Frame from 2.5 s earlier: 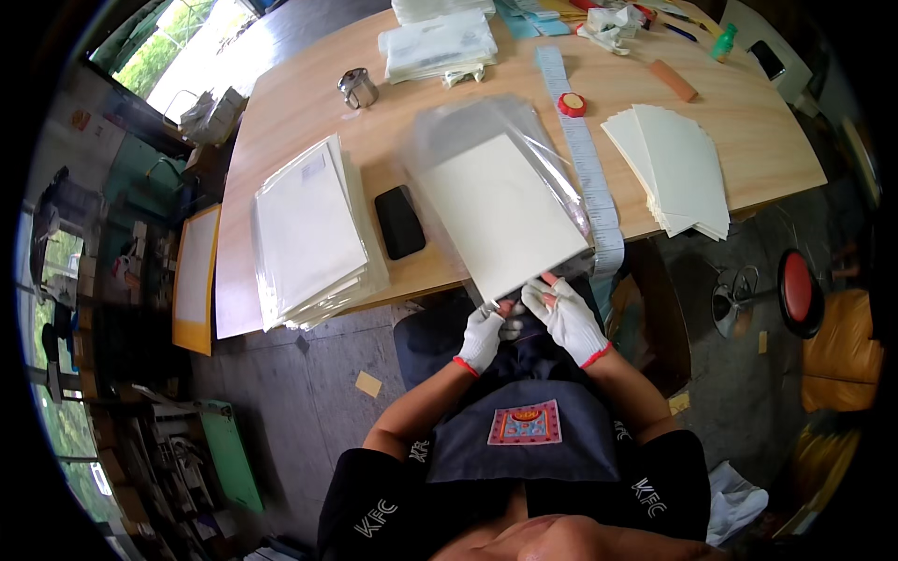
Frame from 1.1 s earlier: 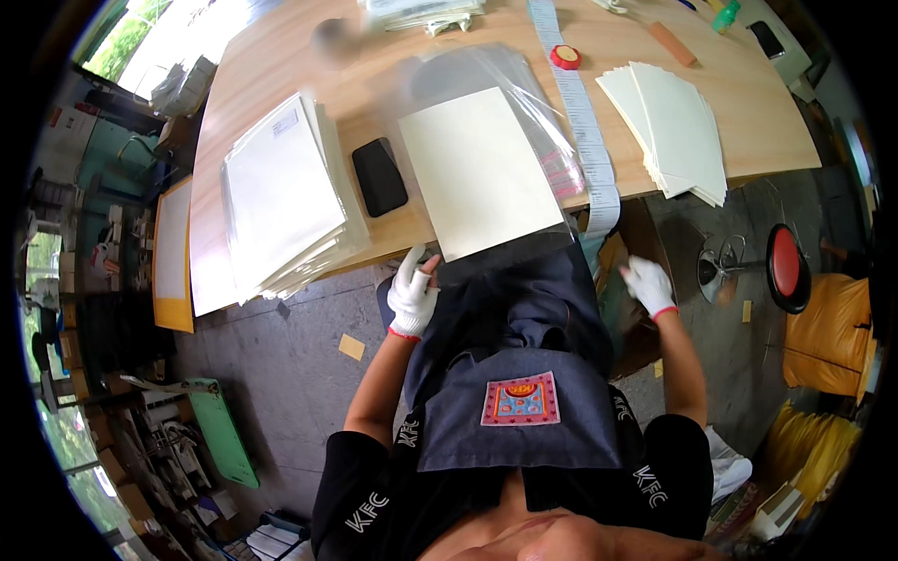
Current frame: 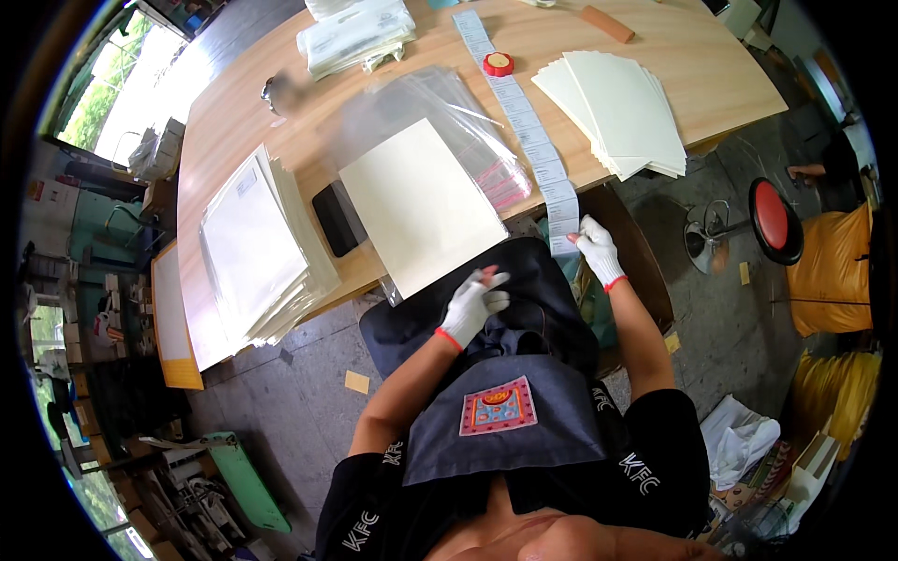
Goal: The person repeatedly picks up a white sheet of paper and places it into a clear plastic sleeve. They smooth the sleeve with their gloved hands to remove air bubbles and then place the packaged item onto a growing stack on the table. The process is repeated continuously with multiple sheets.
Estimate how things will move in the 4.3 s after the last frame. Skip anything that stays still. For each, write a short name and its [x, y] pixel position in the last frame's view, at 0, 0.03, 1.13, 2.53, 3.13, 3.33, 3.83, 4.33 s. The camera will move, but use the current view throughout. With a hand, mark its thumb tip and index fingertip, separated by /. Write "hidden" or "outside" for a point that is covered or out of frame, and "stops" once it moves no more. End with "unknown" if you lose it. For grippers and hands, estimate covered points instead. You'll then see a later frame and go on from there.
white paper sheet: [421, 206] [421, 206] [428, 256] [253, 244] stops
clear plastic sleeve: [418, 209] [418, 209] [425, 257] [251, 246] stops
white paper sheet: [626, 107] [626, 107] [626, 107] [626, 107] [627, 108] [617, 108] [628, 144] [521, 223]
small printed label: hidden hidden [434, 195] [245, 181] stops
left hand: [487, 271]/[496, 264] [503, 265]/[511, 257] [405, 342]/[407, 347] [249, 355]/[236, 352] [367, 330]/[355, 315] [378, 320]/[372, 307] [413, 227]/[408, 202] [385, 207]/[385, 191]
right hand: [571, 238]/[569, 223] [572, 240]/[571, 224] [444, 182]/[443, 186] [404, 201]/[399, 206] [624, 154]/[611, 161] [622, 144]/[614, 147] [657, 190]/[653, 196] [612, 229]/[586, 223]

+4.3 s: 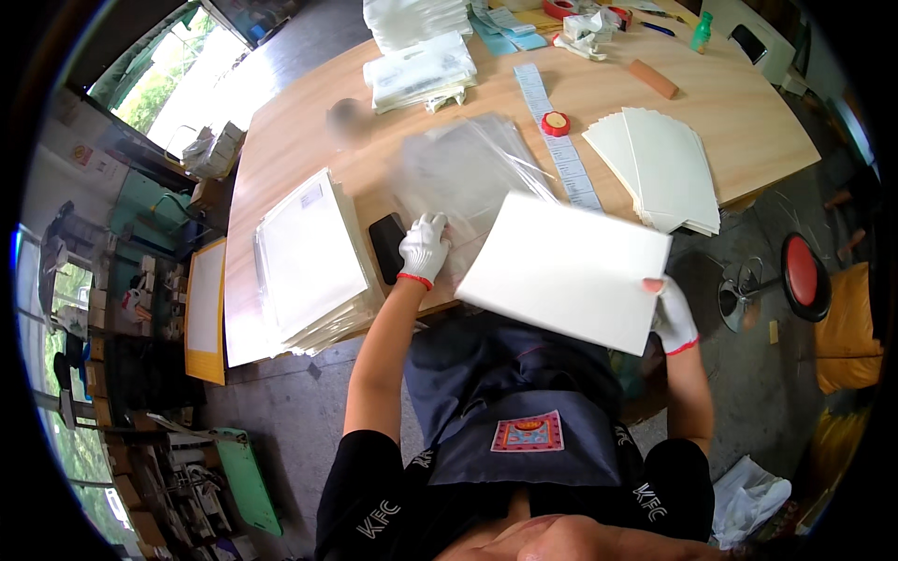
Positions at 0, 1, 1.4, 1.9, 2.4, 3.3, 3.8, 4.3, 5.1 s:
white paper sheet: [567, 271] [519, 249] [492, 253] [458, 224] [462, 226] [468, 232] [463, 243] stops
clear plastic sleeve: [466, 189] [458, 201] [471, 223] [460, 229] [463, 231] [466, 236] [459, 244] stops
long blue strip of labels: [564, 157] [564, 157] [564, 157] [564, 157] [564, 157] [564, 157] [570, 169] [576, 185] [569, 170]
left hand: [442, 241]/[443, 226] [462, 245]/[468, 238] [497, 321]/[503, 320] [454, 315]/[461, 318] [449, 314]/[458, 320] [450, 320]/[446, 316] [432, 328]/[433, 320] [570, 292]/[574, 289] [431, 320]/[436, 323]
right hand: [649, 283]/[626, 276] [586, 275]/[579, 277] [544, 301]/[537, 294] [495, 310]/[492, 308] [463, 322]/[466, 317] [547, 285]/[547, 271] [598, 249]/[605, 238] [607, 293]/[613, 280] [561, 292]/[561, 288]

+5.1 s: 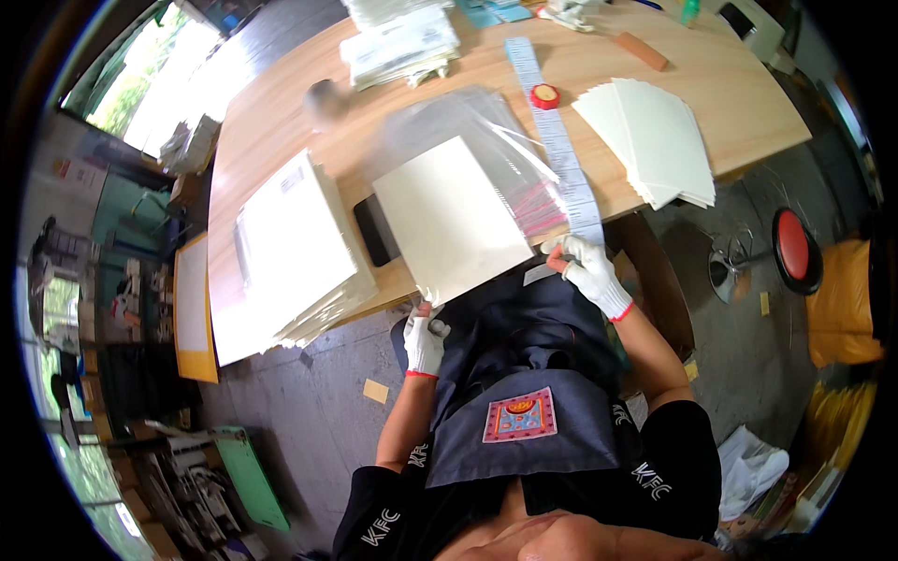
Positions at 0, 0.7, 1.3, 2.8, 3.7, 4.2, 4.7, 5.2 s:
white paper sheet: [450, 220] [462, 260] [292, 236] [290, 245] stops
clear plastic sleeve: [448, 222] [458, 261] [289, 239] [287, 247] stops
white paper sheet: [664, 137] [664, 137] [664, 137] [668, 123] [538, 279] [528, 231] [508, 233] [493, 230]
clear plastic sleeve: hidden [453, 168] [453, 168] [453, 168] [454, 167] [449, 167] [451, 177] [461, 200]
small printed label: [539, 273] [469, 193] [294, 158] [288, 186] stops
left hand: [422, 303]/[428, 306] [429, 348]/[438, 350] [260, 336]/[260, 325] [457, 266]/[450, 237] [435, 222]/[434, 212] [417, 225]/[420, 213] [431, 236]/[416, 216] [480, 282]/[485, 279]
right hand: [555, 267]/[555, 263] [478, 187]/[486, 173] [380, 251]/[382, 258] [685, 149]/[681, 150] [621, 263]/[599, 261] [598, 254]/[588, 241] [572, 268]/[566, 269] [550, 265]/[543, 263]

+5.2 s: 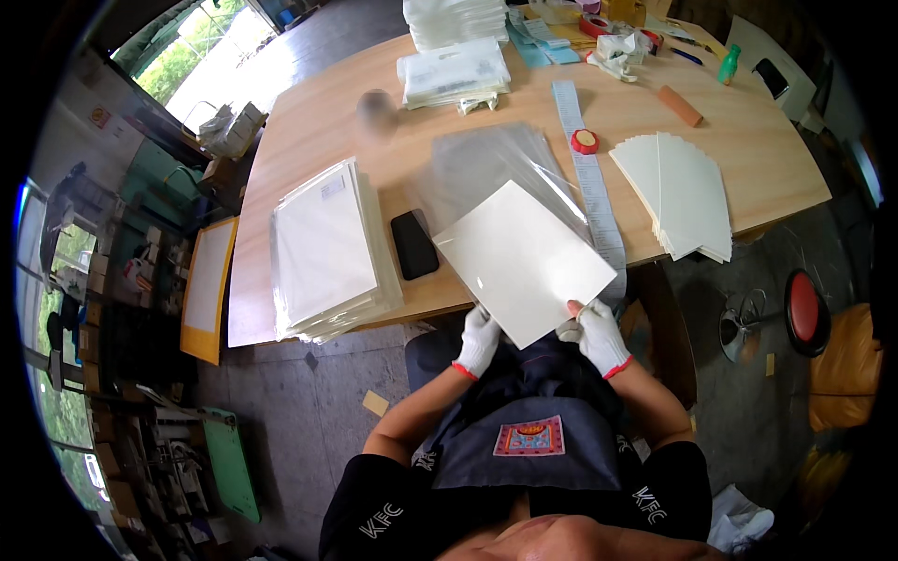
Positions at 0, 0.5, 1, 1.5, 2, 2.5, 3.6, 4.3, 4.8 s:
white paper sheet: [523, 261] [515, 234] [485, 230] [482, 231] [487, 242] [482, 248] [474, 250] [474, 250] [480, 274]
clear plastic sleeve: [498, 227] [511, 238] [485, 235] [481, 235] [487, 248] [479, 249] [471, 252] [471, 252] [477, 276]
small printed label: hidden hidden hidden hidden hidden hidden hidden [634, 312] [515, 275]
long blue strip of labels: [592, 182] [592, 182] [592, 182] [592, 182] [592, 182] [592, 182] [602, 195] [600, 204] [599, 197]
left hand: [504, 308]/[508, 306] [482, 321]/[487, 323] [472, 318]/[478, 323] [467, 320]/[475, 326] [449, 340]/[447, 339] [452, 324]/[451, 328] [540, 321]/[547, 318] [589, 319]/[597, 319] [450, 354]/[455, 360]
right hand: [572, 301]/[566, 299] [532, 326]/[522, 319] [513, 303]/[513, 290] [480, 331]/[482, 321] [659, 398]/[663, 389] [553, 281]/[562, 275] [619, 306]/[625, 299] [645, 316]/[649, 313] [527, 261]/[526, 262]

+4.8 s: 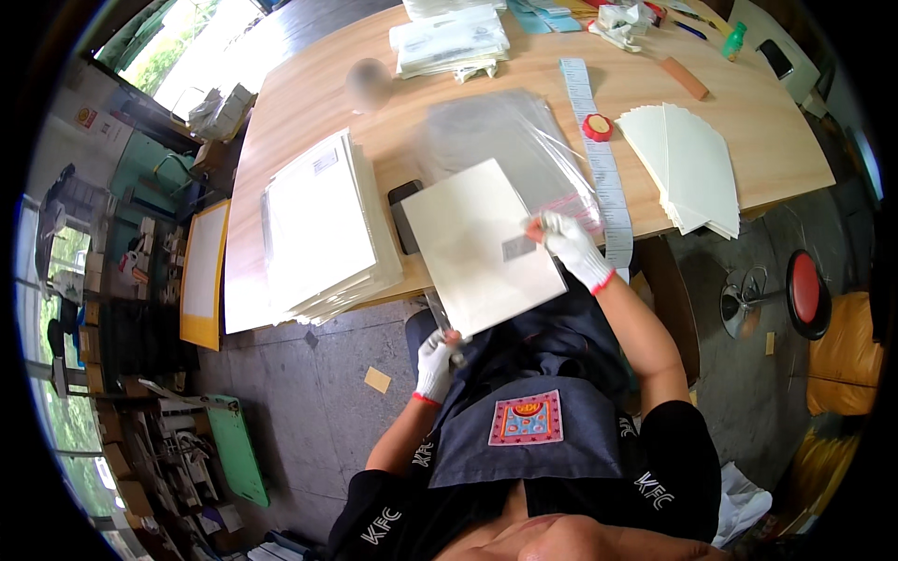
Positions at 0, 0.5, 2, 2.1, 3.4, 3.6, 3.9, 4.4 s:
white paper sheet: [481, 247] [495, 267] [322, 219] stops
clear plastic sleeve: [478, 248] [491, 267] [319, 220] stops
white paper sheet: [699, 165] [699, 165] [700, 168] [700, 170] [597, 276] [577, 293] [567, 301] [554, 285]
clear plastic sleeve: [498, 147] [498, 147] [498, 147] [498, 147] [499, 164] [507, 166] stops
small printed label: [518, 247] [504, 200] [330, 155] stops
left hand: [452, 331]/[458, 337] [457, 349]/[461, 354] [376, 345]/[366, 335] [379, 342]/[369, 332] [497, 240]/[494, 222] [487, 243]/[490, 225] [474, 234]/[476, 219] [463, 220]/[468, 205]
right hand: [530, 233]/[529, 234] [517, 186]/[520, 176] [718, 231]/[713, 226] [718, 231]/[713, 226] [681, 261]/[667, 267] [656, 281]/[642, 290] [651, 284]/[635, 291] [635, 280]/[618, 276]

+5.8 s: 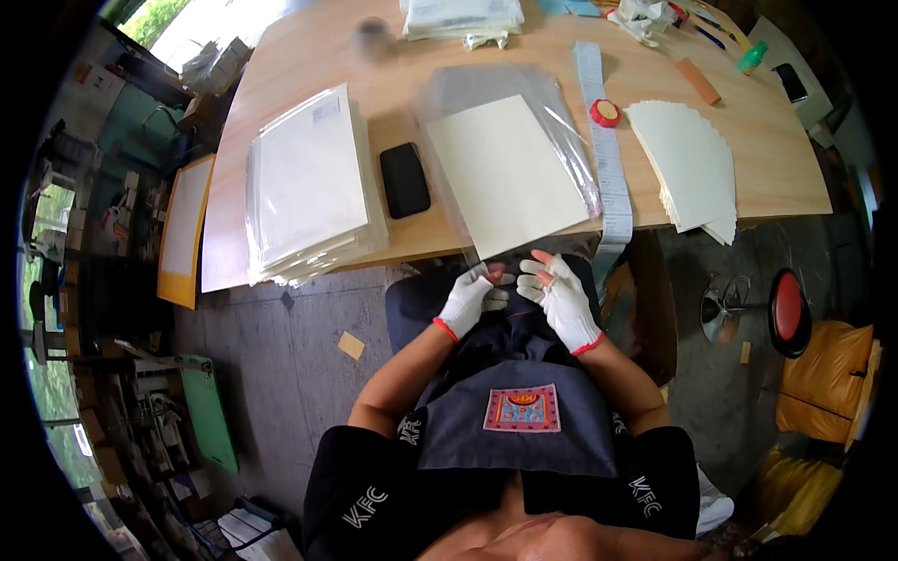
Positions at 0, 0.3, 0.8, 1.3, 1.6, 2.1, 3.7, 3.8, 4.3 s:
white paper sheet: [507, 175] [503, 176] [499, 181] [502, 191] [497, 197] [488, 195] [492, 228] [489, 228] [457, 210]
clear plastic sleeve: [504, 178] [502, 181] [498, 186] [498, 197] [490, 198] [479, 196] [488, 228] [486, 228] [464, 210]
small printed label: hidden hidden hidden hidden hidden hidden [505, 158] [501, 158] [467, 151]
left hand: [495, 271]/[500, 270] [469, 271]/[477, 275] [450, 271]/[457, 281] [457, 282]/[450, 280] [453, 273]/[450, 272] [448, 274]/[451, 271] [446, 309]/[453, 312] [447, 310]/[453, 310] [401, 280]/[404, 266]
right hand: [548, 266]/[537, 253] [492, 277]/[496, 270] [584, 245]/[578, 247] [595, 278]/[601, 262] [560, 249]/[572, 246] [624, 248]/[633, 242] [514, 152]/[514, 148] [514, 151]/[515, 145] [518, 271]/[512, 274]

